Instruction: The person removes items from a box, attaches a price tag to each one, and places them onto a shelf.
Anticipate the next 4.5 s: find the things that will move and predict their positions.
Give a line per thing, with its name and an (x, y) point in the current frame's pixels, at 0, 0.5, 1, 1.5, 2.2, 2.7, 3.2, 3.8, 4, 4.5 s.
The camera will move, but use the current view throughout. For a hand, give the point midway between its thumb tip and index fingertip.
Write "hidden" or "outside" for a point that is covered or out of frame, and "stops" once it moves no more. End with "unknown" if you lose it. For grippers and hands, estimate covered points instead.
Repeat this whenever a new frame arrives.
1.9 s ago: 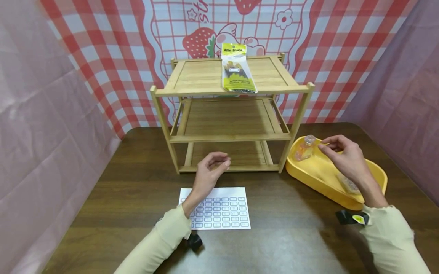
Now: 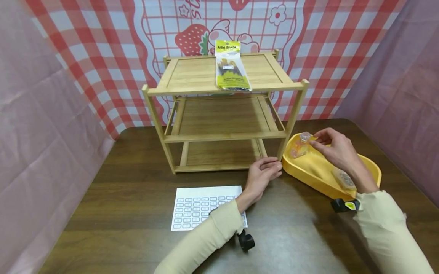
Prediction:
left hand: (283, 162) (286, 163) (288, 163) (291, 163) stops
right hand: (315, 140) (313, 139) (312, 137) (310, 135) (306, 134) (305, 134) (305, 134) (306, 136) (307, 135) (309, 135)

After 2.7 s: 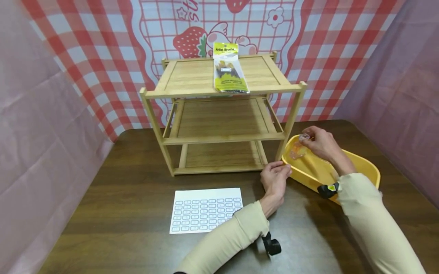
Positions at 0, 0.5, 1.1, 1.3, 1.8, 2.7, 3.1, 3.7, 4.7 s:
small pink glass perfume bottle: (299, 148) (299, 148) (299, 148) (300, 148) (302, 148) (302, 151) (296, 157) (286, 164) (269, 179)
left hand: (291, 164) (291, 164) (291, 164) (291, 164) (291, 164) (291, 165) (283, 165) (258, 162) (229, 169)
right hand: (304, 136) (304, 136) (304, 137) (306, 137) (308, 137) (309, 141) (302, 146) (292, 155) (276, 170)

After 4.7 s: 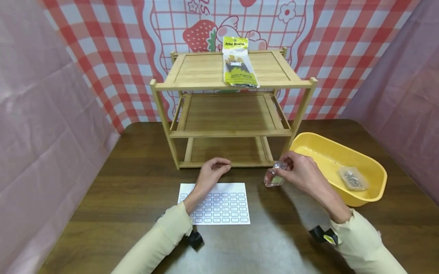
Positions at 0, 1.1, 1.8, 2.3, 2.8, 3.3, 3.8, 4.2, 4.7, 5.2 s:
left hand: (234, 164) (211, 169) (198, 176) (192, 177) (188, 178) (187, 180) (187, 184) stops
right hand: (281, 167) (278, 161) (247, 186) (240, 188) (241, 187) (244, 185) stops

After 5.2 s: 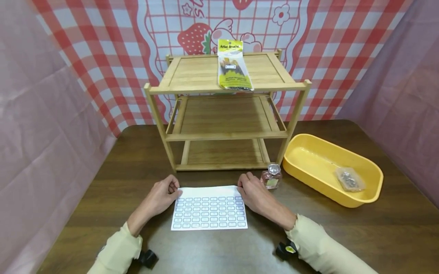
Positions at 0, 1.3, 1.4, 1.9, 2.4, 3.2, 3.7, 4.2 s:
white sheet of price labels: (209, 208) (211, 199) (212, 198) (214, 194) (214, 190) (209, 193) stops
small blue-bordered price sticker: (180, 199) (180, 191) (181, 190) (181, 188) (181, 184) (193, 185) (198, 185) (199, 185)
left hand: (184, 190) (183, 179) (183, 179) (184, 177) (185, 173) (196, 172) (200, 173) (201, 172)
right hand: (243, 187) (245, 179) (246, 178) (250, 173) (252, 166) (215, 185) (210, 185) (208, 184)

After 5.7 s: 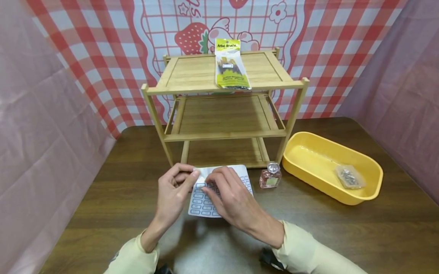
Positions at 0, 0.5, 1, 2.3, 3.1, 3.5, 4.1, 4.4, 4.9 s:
white sheet of price labels: (217, 191) (215, 190) (215, 189) (215, 196) (218, 196) (217, 196) (217, 201) stops
small blue-bordered price sticker: (200, 185) (200, 185) (199, 186) (199, 186) (201, 184) (208, 180) (224, 175) (228, 176) (232, 176)
left hand: (202, 172) (202, 173) (202, 172) (201, 172) (202, 172) (195, 174) (190, 181) (189, 183) (190, 185)
right hand: (209, 185) (209, 185) (208, 186) (209, 186) (212, 184) (218, 181) (234, 176) (237, 175) (242, 176)

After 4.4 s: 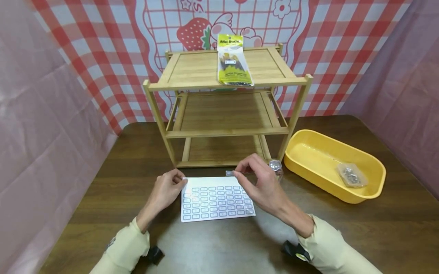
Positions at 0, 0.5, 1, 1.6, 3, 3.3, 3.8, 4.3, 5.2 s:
small blue-bordered price sticker: (230, 173) (234, 173) (236, 173) (235, 174) (238, 178) (245, 178) (257, 180) (264, 181) (270, 179)
left hand: (191, 179) (191, 181) (191, 182) (202, 177) (237, 176) (245, 178) (256, 178) (263, 180) (270, 177)
right hand: (239, 172) (244, 173) (246, 173) (245, 173) (247, 177) (255, 178) (265, 179) (271, 179) (280, 176)

